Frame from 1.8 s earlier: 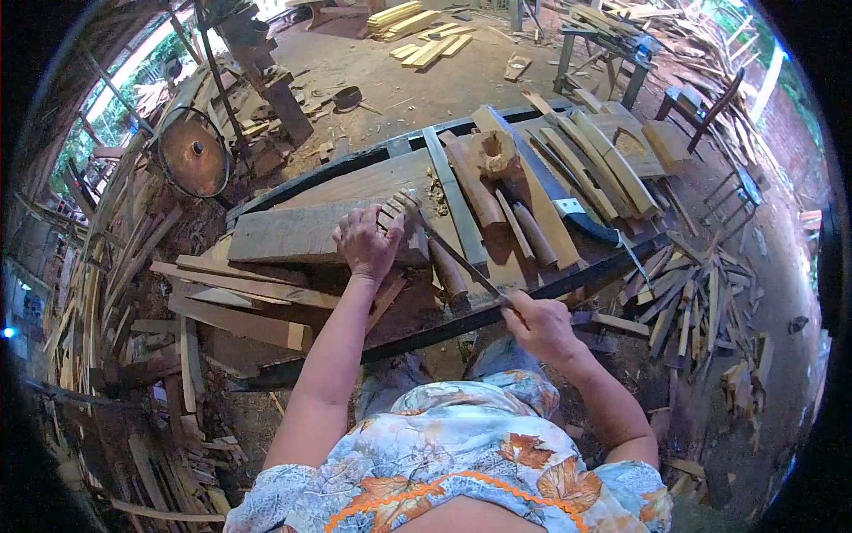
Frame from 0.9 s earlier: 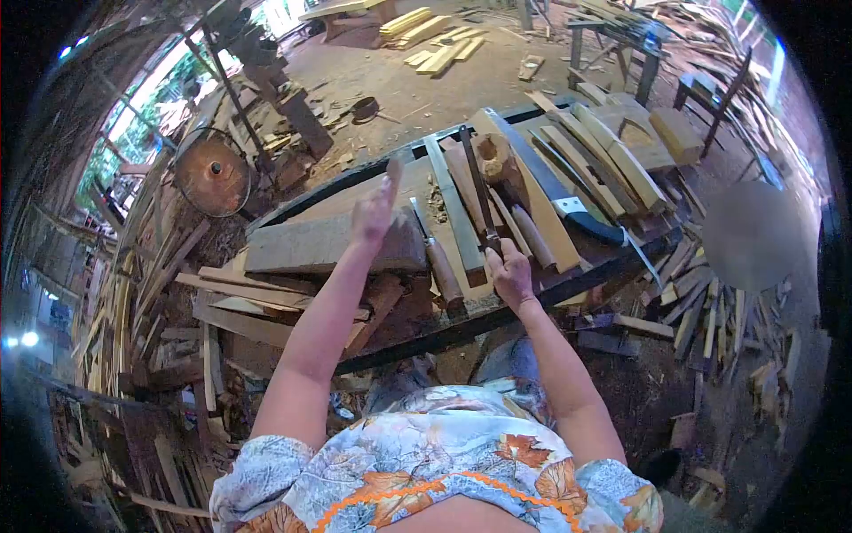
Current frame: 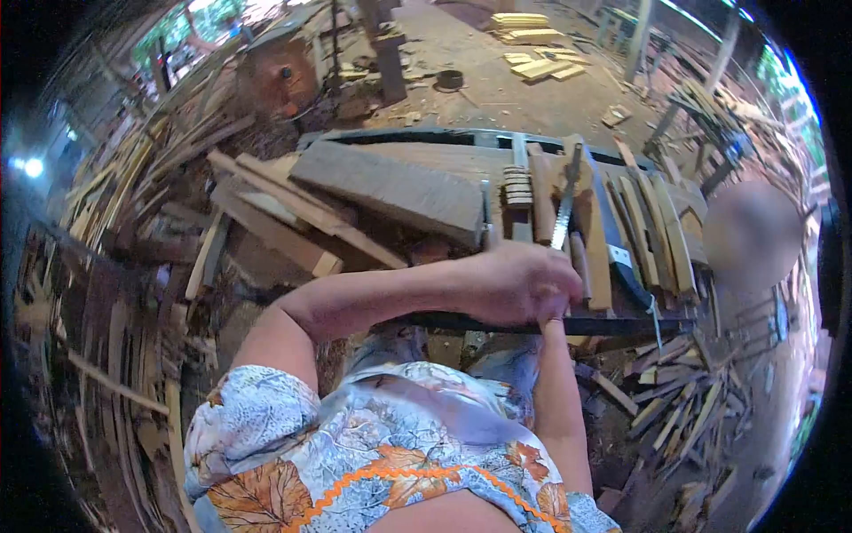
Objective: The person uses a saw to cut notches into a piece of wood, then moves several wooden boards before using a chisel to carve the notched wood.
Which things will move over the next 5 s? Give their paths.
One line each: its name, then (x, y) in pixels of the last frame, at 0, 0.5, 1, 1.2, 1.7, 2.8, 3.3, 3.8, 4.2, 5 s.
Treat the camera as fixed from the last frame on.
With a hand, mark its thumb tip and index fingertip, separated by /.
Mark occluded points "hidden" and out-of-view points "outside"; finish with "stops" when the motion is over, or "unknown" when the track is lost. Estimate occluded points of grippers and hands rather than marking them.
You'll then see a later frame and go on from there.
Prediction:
left hand: (554, 310)/(571, 298) (334, 405)/(345, 395) (291, 195)/(295, 180) (299, 193)/(290, 185) (295, 180)/(281, 173) (360, 375)/(361, 367) (366, 371)/(360, 359) (349, 371)/(364, 370) (371, 340)/(374, 325) (358, 377)/(360, 376)

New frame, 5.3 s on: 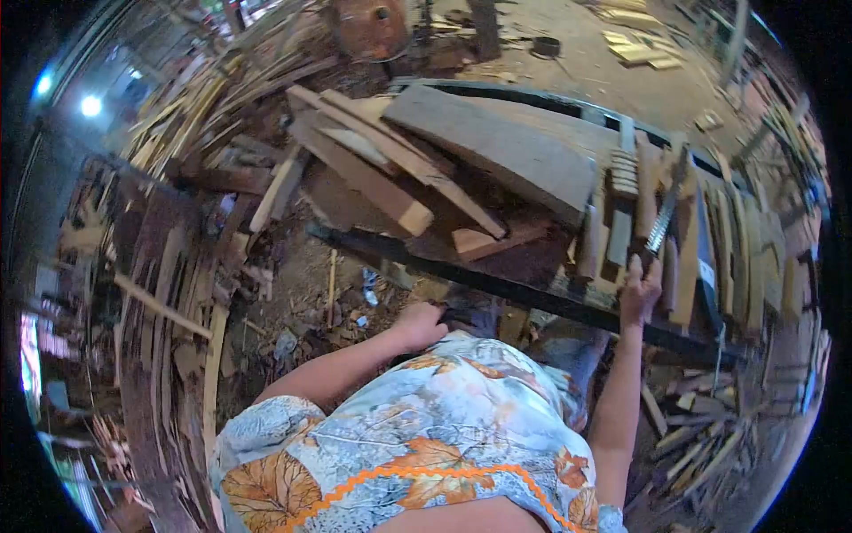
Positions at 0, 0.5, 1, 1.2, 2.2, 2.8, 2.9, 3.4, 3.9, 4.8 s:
left hand: (443, 328)/(434, 321) (430, 328)/(436, 323) (434, 335)/(425, 332) (431, 329)/(435, 319) (439, 328)/(437, 322) (437, 319)/(447, 308) (443, 309)/(451, 294) (441, 323)/(435, 316) (401, 264)/(405, 263) (358, 163)/(337, 169)

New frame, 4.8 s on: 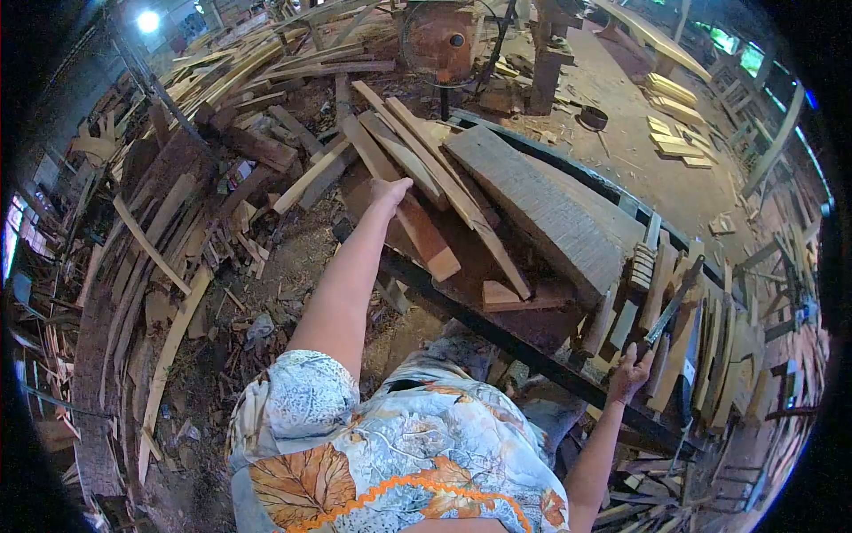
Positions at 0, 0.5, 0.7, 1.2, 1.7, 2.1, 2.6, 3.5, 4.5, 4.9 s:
narrow-bladed hand saw: (668, 312) (670, 310) (666, 314) (670, 310) (670, 313) (671, 310) (671, 313) (671, 314) (644, 335) (653, 313)
long tan wooden board: (401, 197) (369, 205) (380, 193) (528, 204) (550, 205) (549, 203) (567, 208) (555, 211) stops
left hand: (407, 183)/(383, 180) (373, 182)/(373, 190) (384, 189)/(390, 185) (500, 219)/(524, 183) (496, 196)/(525, 176) (596, 226)/(591, 200) (639, 258)/(627, 248) (634, 249)/(622, 244) (645, 252)/(628, 251) (644, 250)/(627, 249)
right hand: (637, 344)/(637, 346) (635, 344)/(637, 346) (636, 345)/(638, 347) (633, 347)/(631, 352) (642, 346)/(635, 352) (640, 346)/(635, 352) (642, 347)/(640, 351) (642, 348)/(642, 352) (617, 384)/(626, 385) (628, 357)/(633, 358)

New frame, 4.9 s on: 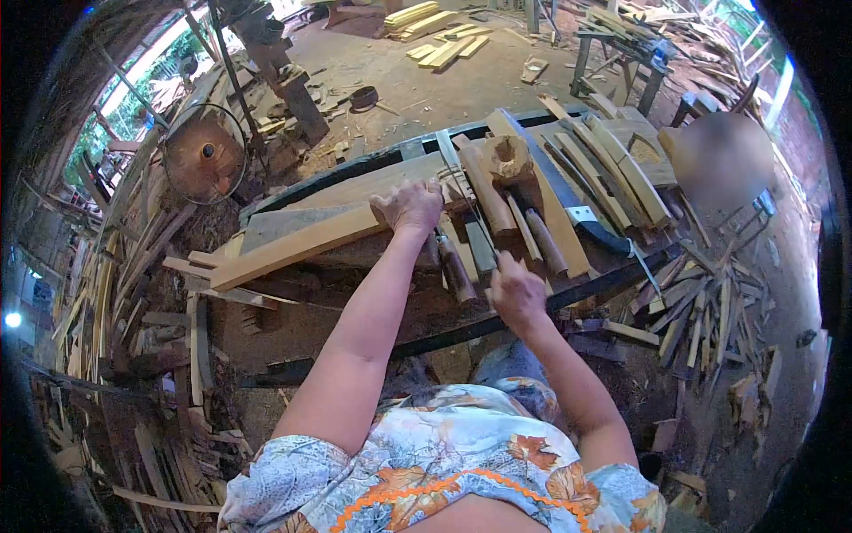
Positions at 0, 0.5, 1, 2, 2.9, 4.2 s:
narrow-bladed hand saw: (481, 220) (499, 239) (490, 217) (489, 217) (490, 216) (509, 206)
long tan wooden board: (335, 229) (329, 233) (305, 283) (259, 347) (257, 358) (255, 351)
left hand: (428, 182)/(419, 194) (452, 202)/(428, 190) (435, 283)/(415, 244) (334, 361)/(327, 334) (332, 382)/(324, 352) (465, 185)/(441, 176)
right hand: (497, 273)/(503, 268) (512, 288)/(514, 281) (498, 262)/(497, 264) (494, 261)/(495, 257) (498, 262)/(499, 259) (512, 261)/(514, 259)

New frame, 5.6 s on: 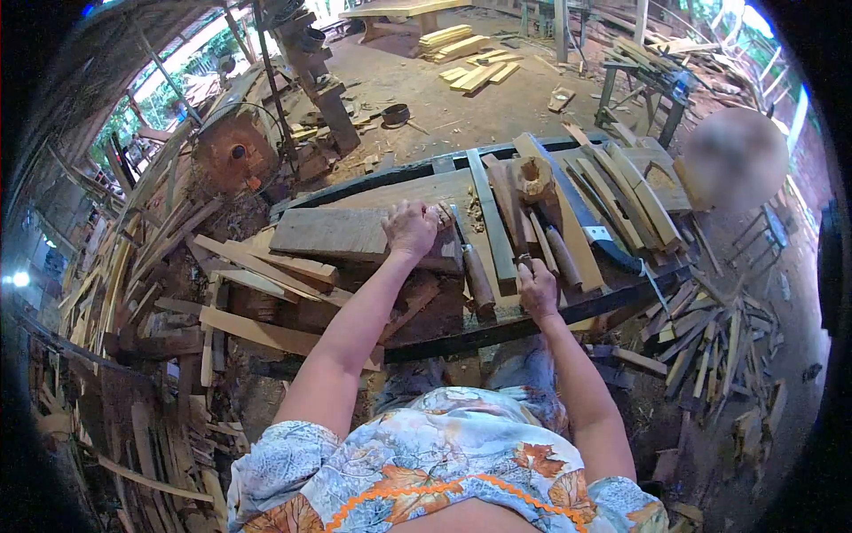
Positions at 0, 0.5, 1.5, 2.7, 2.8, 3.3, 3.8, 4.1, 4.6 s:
narrow-bladed hand saw: (518, 227) (452, 216) (445, 209) (448, 212) (441, 202) (451, 217) (476, 256) (442, 203) (498, 258)
right hand: (523, 264)/(527, 267) (470, 256)/(480, 254) (466, 247)/(470, 245) (471, 254)/(473, 254) (462, 241)/(464, 241) (475, 257)/(479, 255) (504, 310)/(509, 303) (462, 235)/(465, 236) (520, 317)/(527, 313)

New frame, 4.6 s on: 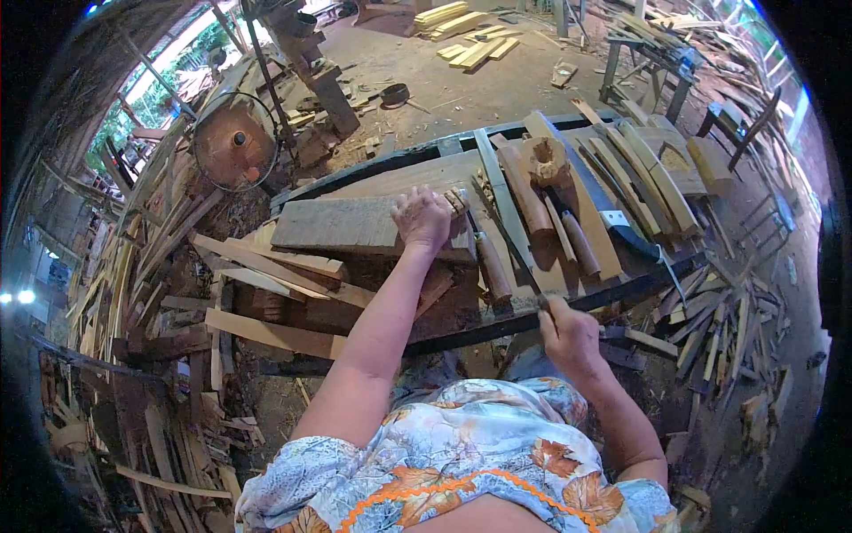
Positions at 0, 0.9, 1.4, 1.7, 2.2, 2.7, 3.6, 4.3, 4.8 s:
narrow-bladed hand saw: (518, 252) (480, 243) (487, 256) (445, 196) (479, 243) (491, 261) (473, 233) (453, 207) (468, 216)
small notched wood block: (454, 201) (454, 200) (453, 201) (453, 201) (455, 199) (454, 202) (452, 201) (432, 213) (432, 213)
left hand: (437, 198)/(428, 197) (434, 197)/(426, 195) (434, 198)/(427, 198) (433, 197)/(428, 196) (434, 197)/(428, 195) (434, 197)/(427, 196) (435, 197)/(427, 194) (390, 422)/(427, 416) outside
right hand: (542, 315)/(549, 310) (509, 297)/(515, 286) (518, 313)/(526, 309) (472, 237)/(479, 241) (509, 292)/(513, 288) (521, 316)/(524, 308) (500, 280)/(507, 275) (465, 245)/(470, 246) (453, 257)/(453, 255)

